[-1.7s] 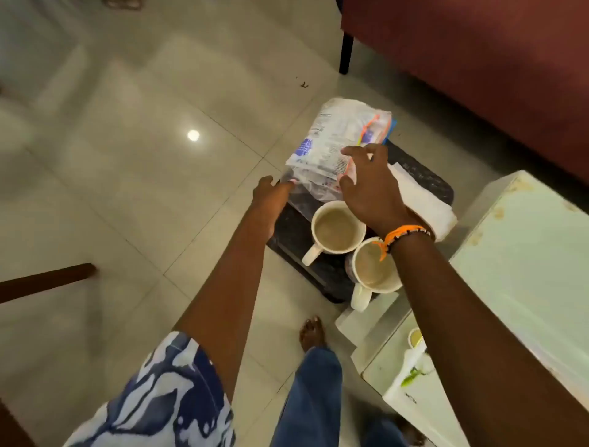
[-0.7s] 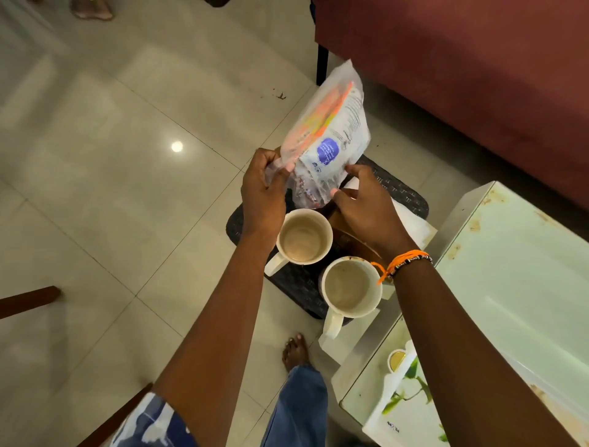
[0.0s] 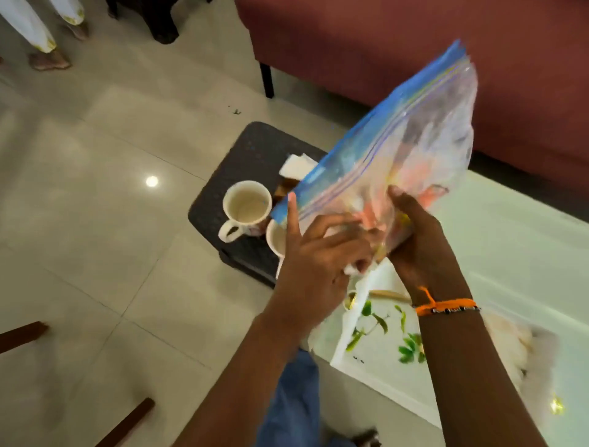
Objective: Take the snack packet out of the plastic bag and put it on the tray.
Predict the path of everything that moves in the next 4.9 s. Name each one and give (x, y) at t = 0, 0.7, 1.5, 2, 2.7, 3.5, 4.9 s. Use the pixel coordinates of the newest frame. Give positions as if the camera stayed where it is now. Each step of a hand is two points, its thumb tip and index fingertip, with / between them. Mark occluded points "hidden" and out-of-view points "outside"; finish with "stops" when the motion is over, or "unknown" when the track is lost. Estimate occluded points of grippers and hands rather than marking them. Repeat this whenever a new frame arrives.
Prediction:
clear zip bag with blue seal: (391, 161) outside outside outside outside outside hidden
orange Kurkure snack packet: hidden hidden hidden hidden hidden outside (536, 434)
left hand: (356, 251)/(370, 255) outside outside outside outside outside/(548, 439) unknown
right hand: (390, 188)/(375, 179) outside/(462, 423) outside outside (472, 439)/outside outside unknown

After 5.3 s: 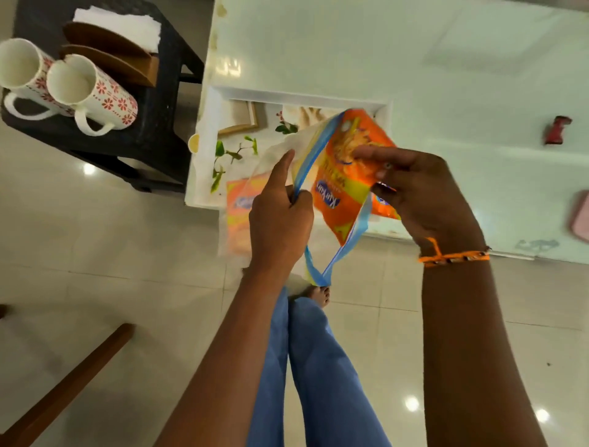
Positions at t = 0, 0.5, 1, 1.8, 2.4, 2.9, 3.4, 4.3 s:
clear zip bag with blue seal: (290, 189) (317, 178) (314, 183) (291, 178) (165, 181) (177, 186) (177, 196) (210, 189)
orange Kurkure snack packet: (345, 170) (457, 76) (384, 127) (379, 136) stops
left hand: (298, 189)/(293, 145) (326, 183)/(316, 142) (325, 188)/(316, 147) (250, 199)/(246, 156) (104, 181)/(83, 132) (137, 217)/(120, 166) (147, 217)/(128, 169) (211, 204)/(197, 159)
right hand: (370, 179)/(352, 151) (462, 118)/(473, 81) (407, 149)/(405, 129) (303, 265)/(311, 226) (171, 178)/(151, 170) (179, 182)/(173, 188) (168, 188)/(164, 188) (305, 211)/(313, 194)

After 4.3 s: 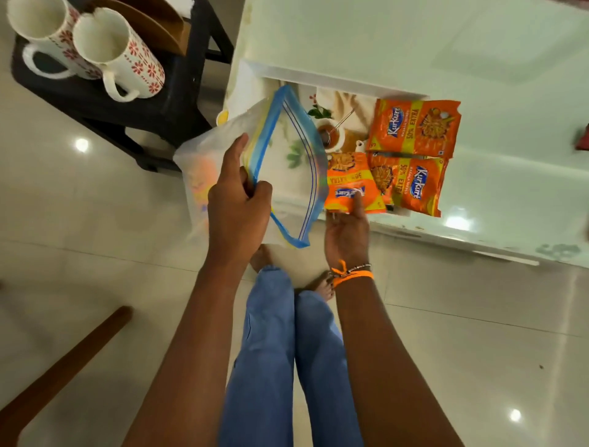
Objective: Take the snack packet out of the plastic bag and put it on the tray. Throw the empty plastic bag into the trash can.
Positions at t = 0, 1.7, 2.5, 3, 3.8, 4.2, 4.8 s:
clear zip bag with blue seal: (258, 166) (230, 160) (246, 152) (244, 147) (322, 201) (394, 219) (490, 261)
orange Kurkure snack packet: (350, 182) (338, 183) stops
left hand: (258, 182)/(246, 132) (227, 184)/(213, 141) (282, 137)/(247, 93) (283, 110)/(262, 69) (292, 142)/(256, 136) (374, 177)/(384, 189) (504, 241)/(526, 196)
right hand: (344, 199)/(351, 182) (220, 162)/(219, 175) (381, 96)/(387, 82) (367, 142)/(361, 132) (407, 188)/(404, 190) (471, 244)/(506, 218) (573, 309)/outside

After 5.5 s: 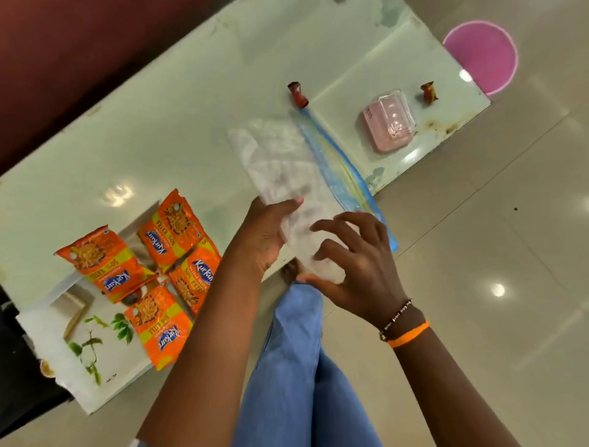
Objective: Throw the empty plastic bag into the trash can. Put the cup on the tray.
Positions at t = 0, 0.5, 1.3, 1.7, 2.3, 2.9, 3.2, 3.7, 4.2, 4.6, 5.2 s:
clear zip bag with blue seal: (308, 184) (331, 163) (494, 61) (496, 59) (470, 64) (470, 64) hidden hidden hidden hidden hidden
left hand: (303, 196)/(302, 175) (317, 160)/(330, 120) (504, 19)/outside (500, 6)/(503, 4) (480, 3)/outside (364, 146)/(372, 126) (253, 303)/(251, 288) (82, 434)/(66, 426) outside outside outside
right hand: (305, 260)/(323, 255) (363, 161)/(354, 144) (561, 20)/outside (540, 39)/(529, 31) (493, 20)/(481, 20) (381, 136)/(377, 129) (275, 280)/(260, 288) (80, 401)/(52, 429) outside outside outside

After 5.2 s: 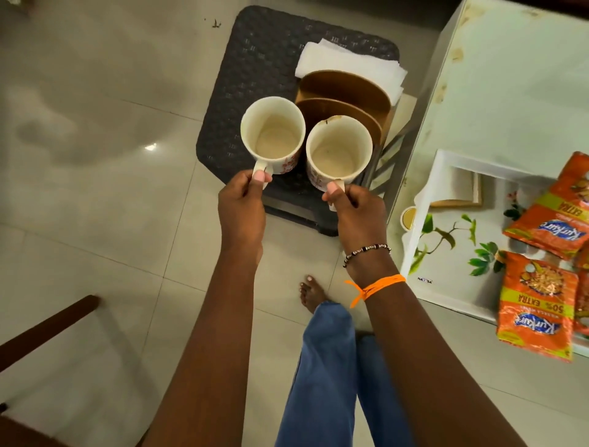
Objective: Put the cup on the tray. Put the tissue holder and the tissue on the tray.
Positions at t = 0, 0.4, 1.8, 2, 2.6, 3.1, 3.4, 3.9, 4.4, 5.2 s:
white mug with red flowers: (273, 135) (379, 215) (448, 269) (440, 271) stops
white mug with red flowers, chipped rim: (339, 153) (447, 236) (522, 297) (532, 296) stops
brown wooden tissue holder: (345, 101) (345, 101) (345, 101) (345, 101) (332, 95) (347, 115) (429, 181) (484, 235) (494, 238) (500, 239)
left hand: (262, 170)/(272, 174) (369, 257)/(382, 256) (434, 308)/(434, 296) (418, 287)/(418, 272) (299, 147)/(304, 136) (312, 143)/(299, 128) (386, 195)/(380, 168) (451, 241)/(442, 230) (454, 234)/(464, 249) (320, 118)/(327, 116)
right hand: (330, 181)/(320, 193) (442, 269)/(432, 284) (524, 325)/(522, 334) (491, 294)/(490, 298) (351, 108)/(366, 61) (366, 127)/(383, 90) (474, 209)/(486, 173) (517, 262)/(528, 226) (515, 258)/(528, 222) (382, 105)/(393, 103)

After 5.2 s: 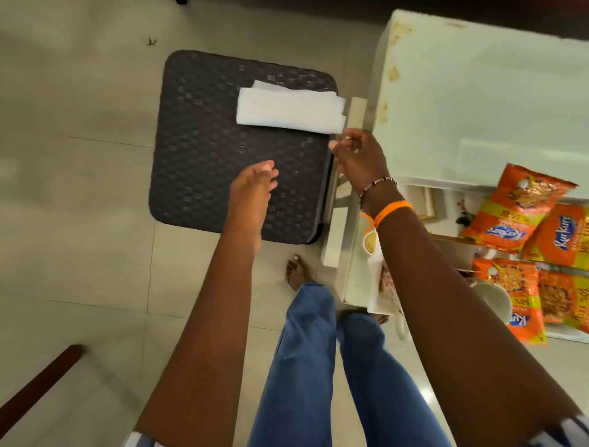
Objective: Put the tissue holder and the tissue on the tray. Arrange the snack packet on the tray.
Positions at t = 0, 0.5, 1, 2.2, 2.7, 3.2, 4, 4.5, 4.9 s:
orange Kurkure snack packet: (563, 299) (563, 299) (563, 299) (563, 299) (563, 299) (563, 299) (563, 299) (563, 299) (578, 301)
orange Kurkure snack packet: (561, 236) (561, 236) (561, 236) (561, 236) (561, 236) (561, 236) (561, 236) outside outside
orange Kurkure snack packet: (517, 208) (517, 208) (517, 208) (517, 208) (517, 208) (522, 210) (535, 208) (543, 212) (543, 212)
folded white tissues: (291, 109) (309, 124) (425, 213) (410, 231) (409, 231) (370, 229) stops
left hand: (269, 169)/(276, 161) (273, 165)/(278, 158) (389, 228)/(378, 209) (402, 258)/(398, 237) (404, 261)/(397, 234) (534, 229)/(545, 231) (533, 222)/(525, 200) (573, 283)/(558, 268) (577, 298)/(570, 259)
right hand: (329, 143)/(340, 136) (339, 130)/(352, 131) (479, 228)/(491, 203) (496, 261)/(493, 250) (509, 269)/(503, 258) (553, 243)/(543, 220) outside/(586, 213) outside outside

